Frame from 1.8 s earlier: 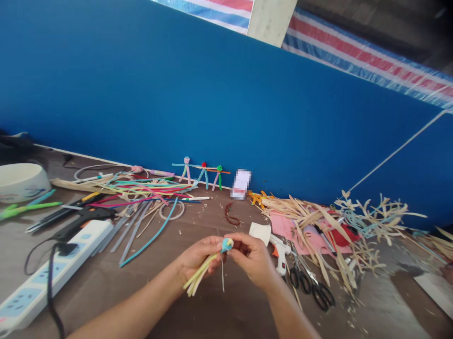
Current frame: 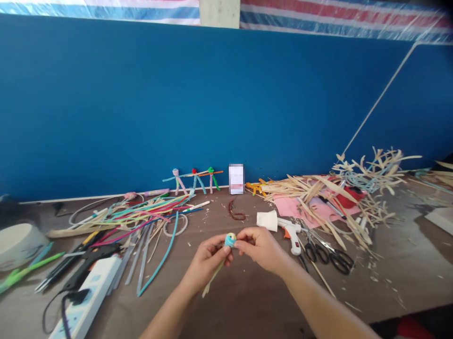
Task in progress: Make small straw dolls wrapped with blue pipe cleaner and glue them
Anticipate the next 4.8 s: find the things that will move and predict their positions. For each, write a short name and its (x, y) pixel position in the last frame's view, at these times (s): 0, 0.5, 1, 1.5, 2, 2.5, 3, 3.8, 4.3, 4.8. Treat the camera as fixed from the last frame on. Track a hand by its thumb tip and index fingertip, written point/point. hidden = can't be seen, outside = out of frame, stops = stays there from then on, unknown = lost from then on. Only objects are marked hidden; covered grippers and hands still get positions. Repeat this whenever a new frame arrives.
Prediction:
left hand: (233, 247)/(237, 238) (233, 252)/(239, 255) (230, 253)/(232, 266) (231, 246)/(231, 236) (227, 244)/(228, 236) (233, 251)/(232, 239) (233, 253)/(232, 239) (232, 250)/(231, 241) (231, 244)/(232, 245) (230, 247)/(232, 247)
right hand: (234, 243)/(235, 249) (232, 254)/(227, 240) (231, 253)/(227, 246) (232, 248)/(231, 249) (232, 250)/(231, 246) (235, 250)/(233, 250) (237, 254)/(237, 253) (238, 251)/(236, 256) (239, 253)/(237, 253) (239, 253)/(238, 246)

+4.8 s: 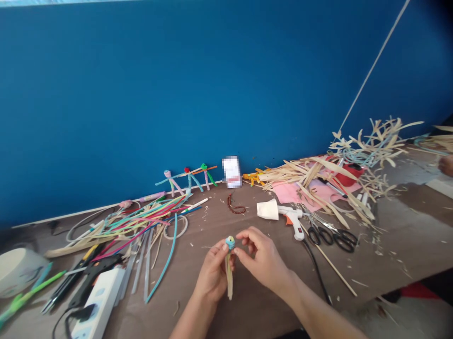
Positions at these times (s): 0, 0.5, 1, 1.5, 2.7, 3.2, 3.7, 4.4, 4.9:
left hand: (230, 244)/(232, 243) (232, 257)/(233, 251) (232, 259)/(235, 255) (234, 254)/(237, 253) (233, 256)/(240, 249) (231, 243)/(233, 233) (237, 247)/(236, 235) (235, 246)/(234, 237) (230, 242)/(233, 241)
right hand: (240, 249)/(238, 242) (236, 259)/(235, 251) (236, 264)/(228, 253) (237, 259)/(231, 246) (241, 259)/(232, 244) (241, 249)/(230, 237) (239, 246)/(235, 247) (239, 247)/(239, 253) (240, 247)/(240, 250)

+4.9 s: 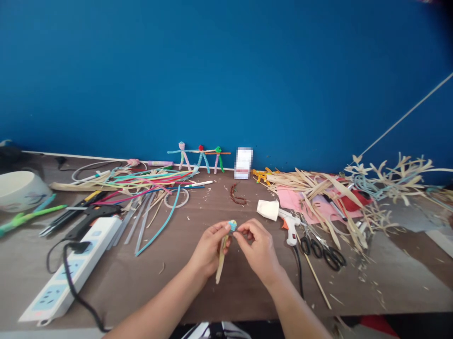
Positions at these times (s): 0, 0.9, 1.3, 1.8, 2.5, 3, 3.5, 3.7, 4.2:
left hand: (232, 225)/(233, 226) (235, 242)/(231, 233) (229, 253)/(239, 245) (230, 259)/(240, 252) (239, 244)/(238, 229) (238, 244)/(232, 231) (239, 244)/(232, 237) (237, 243)/(231, 233) (238, 237)/(232, 225)
right hand: (240, 233)/(239, 235) (239, 241)/(235, 234) (241, 254)/(236, 245) (243, 259)/(236, 250) (243, 240)/(242, 232) (241, 239)/(241, 235) (241, 242)/(238, 239) (242, 240)/(239, 236) (242, 234)/(242, 230)

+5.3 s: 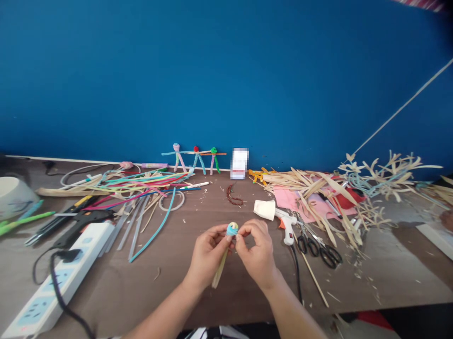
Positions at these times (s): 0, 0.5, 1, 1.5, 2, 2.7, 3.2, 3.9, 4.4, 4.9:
left hand: (235, 236)/(233, 228) (230, 234)/(228, 232) (224, 228)/(225, 229) (224, 229)/(222, 232) (232, 230)/(228, 226) (232, 236)/(228, 229) (230, 236)/(225, 229) (232, 237)/(229, 229) (234, 242)/(235, 236) (235, 242)/(233, 234)
right hand: (242, 235)/(241, 240) (257, 235)/(258, 230) (286, 228)/(293, 224) (307, 229)/(310, 225) (263, 235)/(268, 228) (234, 236)/(240, 228) (234, 240)/(238, 229) (237, 237)/(240, 227) stops

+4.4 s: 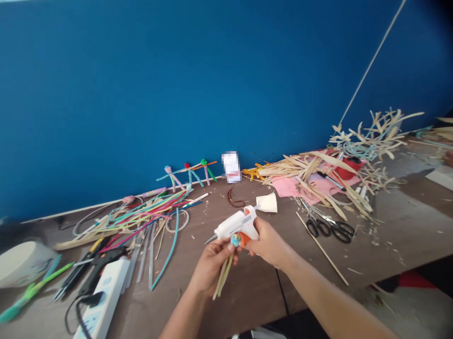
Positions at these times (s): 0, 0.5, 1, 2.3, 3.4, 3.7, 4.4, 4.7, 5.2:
left hand: (236, 246)/(238, 239) (237, 246)/(235, 238) (210, 236)/(214, 236) (209, 236)/(213, 233) (216, 239)/(217, 236) (222, 239)/(222, 237) (223, 238)/(225, 237) (225, 239)/(227, 238) (229, 240)/(236, 238)
right hand: (243, 243)/(239, 229) (240, 243)/(237, 229) (258, 230)/(256, 230) (247, 249)/(249, 240) (308, 205)/(309, 208) (292, 209)/(292, 210) (292, 209)/(295, 210) (282, 214)/(290, 214) (233, 244)/(233, 236)

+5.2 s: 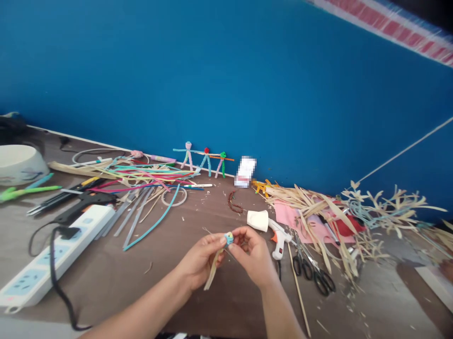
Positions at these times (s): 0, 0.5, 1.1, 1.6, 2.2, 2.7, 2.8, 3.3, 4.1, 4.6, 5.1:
left hand: (228, 239)/(233, 240) (228, 243)/(231, 245) (229, 238)/(233, 239) (231, 235)/(234, 237) (230, 224)/(232, 226) (232, 224)/(230, 213) (232, 225)/(231, 214) (230, 227)/(236, 217) (219, 232)/(218, 223) (229, 227)/(227, 228) (223, 221)/(220, 226)
right hand: (230, 245)/(231, 237) (230, 245)/(232, 240) (231, 245)/(233, 236) (230, 238)/(232, 233) (236, 235)/(237, 222) (244, 229)/(243, 225) (242, 230)/(239, 225) (236, 233)/(235, 218) (228, 235)/(224, 226) (228, 232)/(225, 234) (229, 231)/(223, 230)

